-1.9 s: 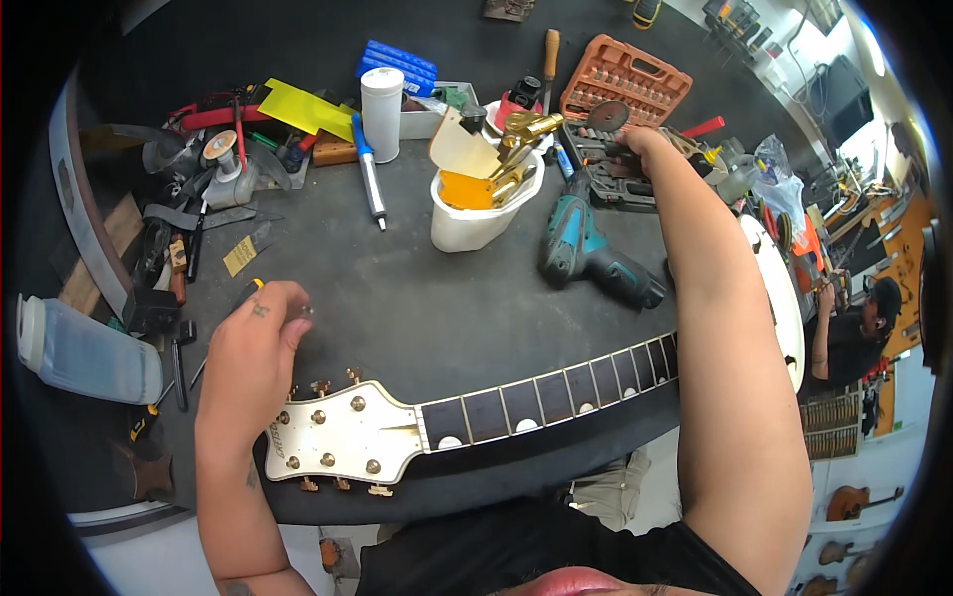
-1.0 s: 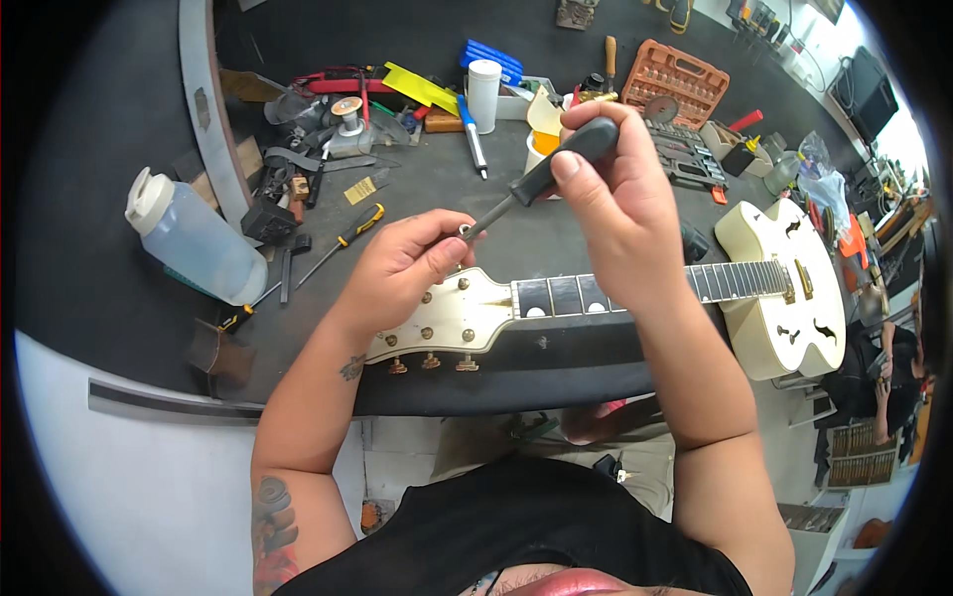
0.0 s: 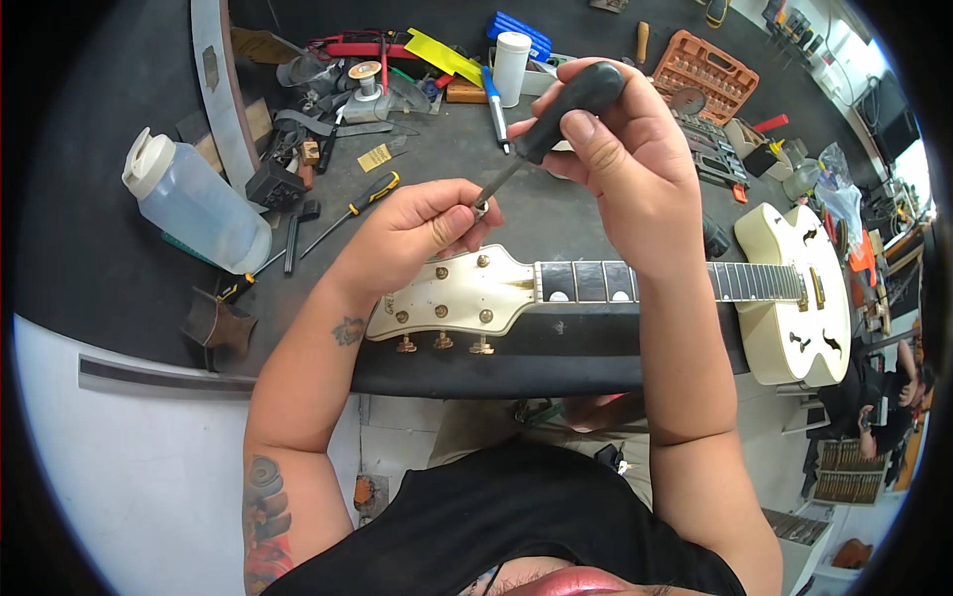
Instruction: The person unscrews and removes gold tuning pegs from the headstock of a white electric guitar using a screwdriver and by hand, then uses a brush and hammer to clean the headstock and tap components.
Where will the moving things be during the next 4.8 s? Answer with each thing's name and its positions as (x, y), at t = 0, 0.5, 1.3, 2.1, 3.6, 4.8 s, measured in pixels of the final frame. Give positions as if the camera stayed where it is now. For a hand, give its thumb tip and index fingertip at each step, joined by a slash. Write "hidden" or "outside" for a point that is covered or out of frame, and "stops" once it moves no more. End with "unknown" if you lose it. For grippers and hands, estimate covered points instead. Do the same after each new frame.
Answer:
black-handled socket screwdriver: (542, 137) (528, 146) (410, 157) (438, 189) hidden (417, 164)
small silver socket: (479, 209) (481, 206) hidden hidden (481, 260) (479, 261)
left hand: (477, 209)/(497, 221) (479, 203)/(495, 210) (480, 253)/(480, 219) (492, 266)/(484, 236) (473, 252)/(468, 229) (472, 241)/(478, 211)
right hand: (576, 111)/(566, 76) (525, 140)/(547, 103) (410, 180)/(411, 144) (440, 69)/(380, 141) (366, 135)/(409, 180) (424, 201)/(394, 158)

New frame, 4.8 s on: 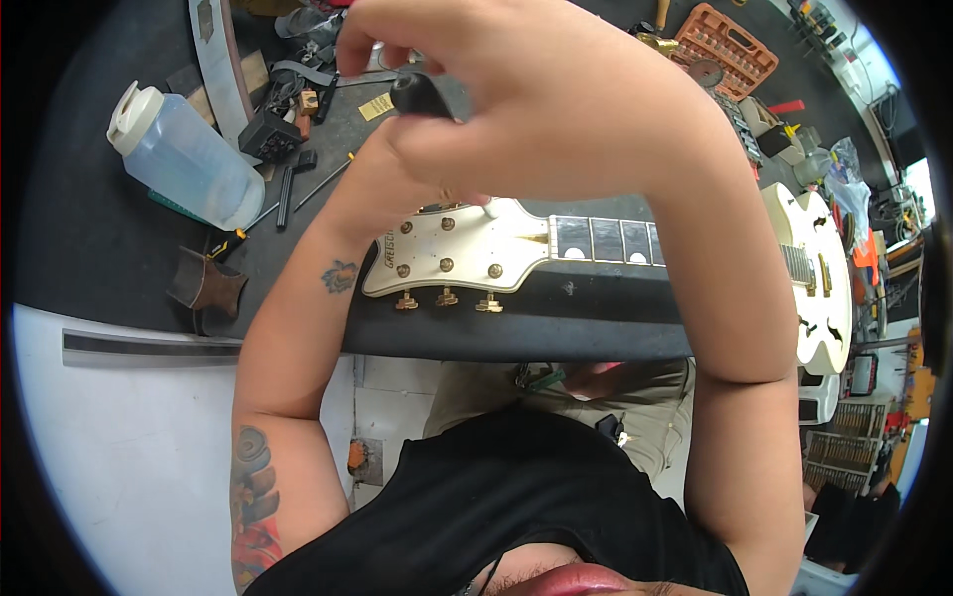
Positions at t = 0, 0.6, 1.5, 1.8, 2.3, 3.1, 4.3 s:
black-handled socket screwdriver: (426, 101) (382, 112) (402, 187) (401, 190) (400, 194) (400, 190) (358, 180)
small silver socket: (491, 209) (441, 191) (439, 224) (435, 224) (429, 226) (436, 226) (398, 229)
left hand: (481, 191)/(487, 159) (417, 154)/(421, 136) (429, 205)/(433, 187) (410, 181)/(408, 168) (432, 198)/(429, 181) (429, 197)/(431, 179) (400, 204)/(385, 180)
right hand: (437, 130)/(403, 84) (463, 85)/(430, 13) (277, 132)/(320, 168) (274, 136)/(317, 149) (263, 134)/(325, 159) (379, 221)/(372, 186) (226, 159)/(298, 169)

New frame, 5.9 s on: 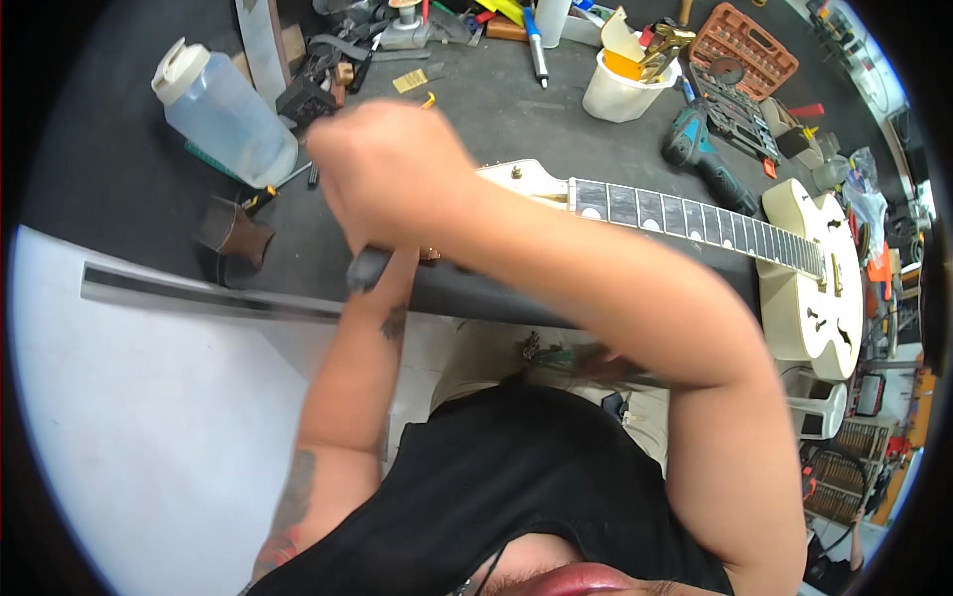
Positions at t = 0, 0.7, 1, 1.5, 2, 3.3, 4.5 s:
black-handled socket screwdriver: (371, 268) (450, 162) (466, 172) (495, 189) (487, 169) hidden hidden
left hand: (419, 158)/(384, 129) (528, 195)/(527, 183) (498, 215)/(501, 197) (511, 200)/(519, 179) (512, 189)/(510, 163) (495, 210)/(491, 192) (437, 193)/(432, 167)
right hand: (343, 150)/(350, 138) outside (364, 115)/(374, 124) (333, 126)/(378, 156) (346, 119)/(404, 135) (499, 225)/(452, 160) (287, 152)/(308, 158)

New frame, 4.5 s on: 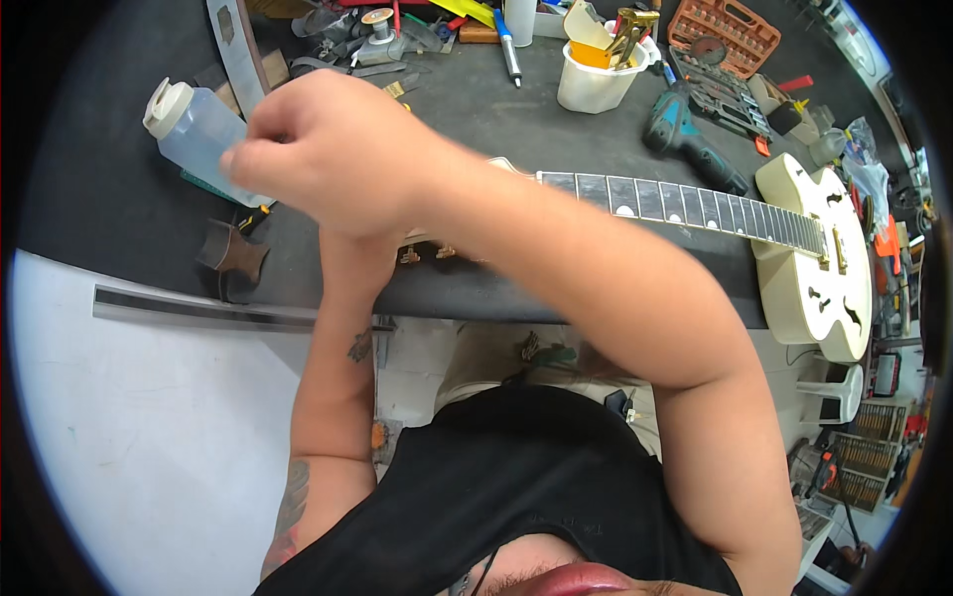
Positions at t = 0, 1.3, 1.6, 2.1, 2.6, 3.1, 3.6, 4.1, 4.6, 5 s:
small silver socket: hidden (438, 218) (425, 219) (403, 222) (382, 225) (392, 226) (402, 226) hidden hidden hidden
left hand: (405, 202)/(398, 178) (425, 206)/(418, 185) (414, 201)/(400, 172) (415, 202)/(392, 159) (346, 197)/(344, 180) (355, 197)/(346, 185) (392, 206)/(377, 188) (375, 209)/(348, 173) (367, 199)/(340, 163) (373, 201)/(343, 160)
right hand: (247, 184)/(269, 187) (324, 205)/(352, 152) (331, 201)/(341, 166) (383, 183)/(346, 157) (320, 166)/(292, 129) (242, 186)/(273, 192) (299, 204)/(313, 170) (316, 201)/(302, 177) (306, 224)/(303, 214) (309, 217)/(309, 207)

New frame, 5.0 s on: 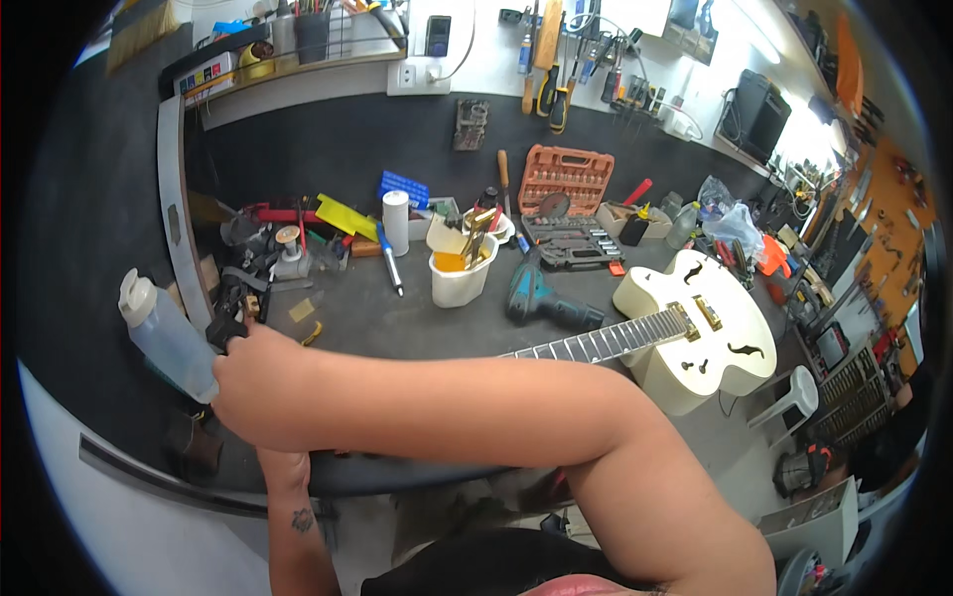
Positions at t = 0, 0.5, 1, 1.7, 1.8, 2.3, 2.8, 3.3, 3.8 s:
teal cordless drill: (545, 299) (545, 299) (545, 299) (524, 290) (521, 282) (544, 261) (550, 278) stops
black-handled hammer: hidden hidden hidden hidden hidden hidden hidden outside (572, 26)
left hand: (301, 407)/(272, 373) (286, 391)/(271, 373) (280, 400)/(278, 389) (283, 398)/(279, 388) (283, 399)/(278, 390) (287, 400)/(279, 390) stops
right hand: (258, 421)/(256, 412) (239, 404)/(212, 387) (460, 375)/(462, 366) (542, 315)/(551, 289) (545, 305)/(551, 279) (550, 296)/(567, 276) (561, 99)/(578, 105) (585, 27)/(586, 37) (576, 66)/(582, 79)

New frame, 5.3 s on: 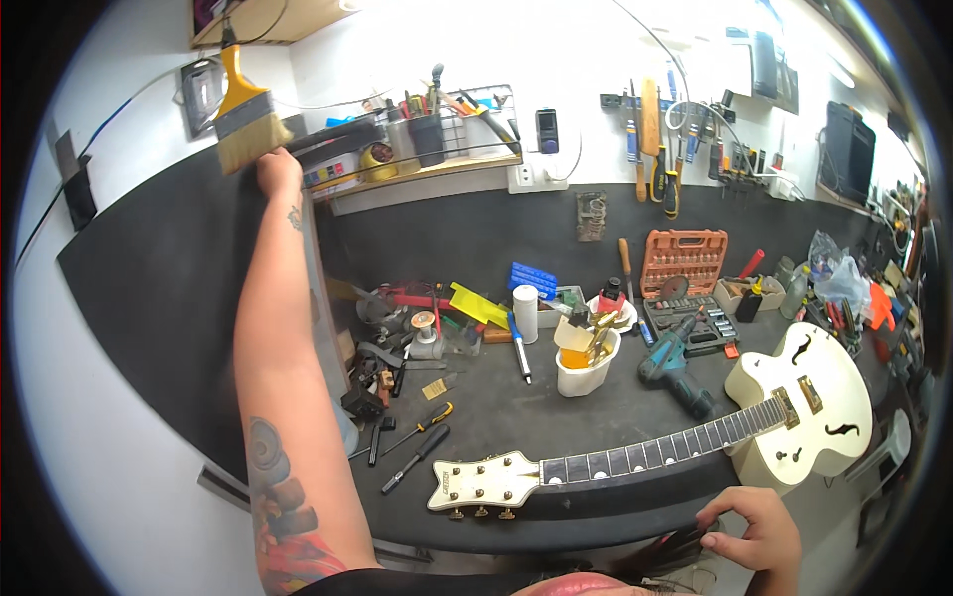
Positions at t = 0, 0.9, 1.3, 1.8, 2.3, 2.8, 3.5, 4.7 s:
gold tuning peg nut: (506, 462) (506, 462) (506, 462) (501, 459) (503, 460) (501, 458) (501, 464) (489, 417)
left hand: (277, 143)/(272, 146) (299, 154)/(264, 152) (449, 469)/(451, 453) (459, 466)/(449, 459) (457, 471)/(453, 460) (458, 473)/(453, 463) (442, 438)/(440, 434) (483, 465)/(474, 460)
right hand: (700, 544)/(705, 519) (683, 526)/(686, 508) (568, 499)/(575, 490) (507, 460)/(508, 453) (512, 457)/(513, 454) (513, 455)/(512, 450) (516, 462)/(510, 458) (503, 427)/(496, 414)

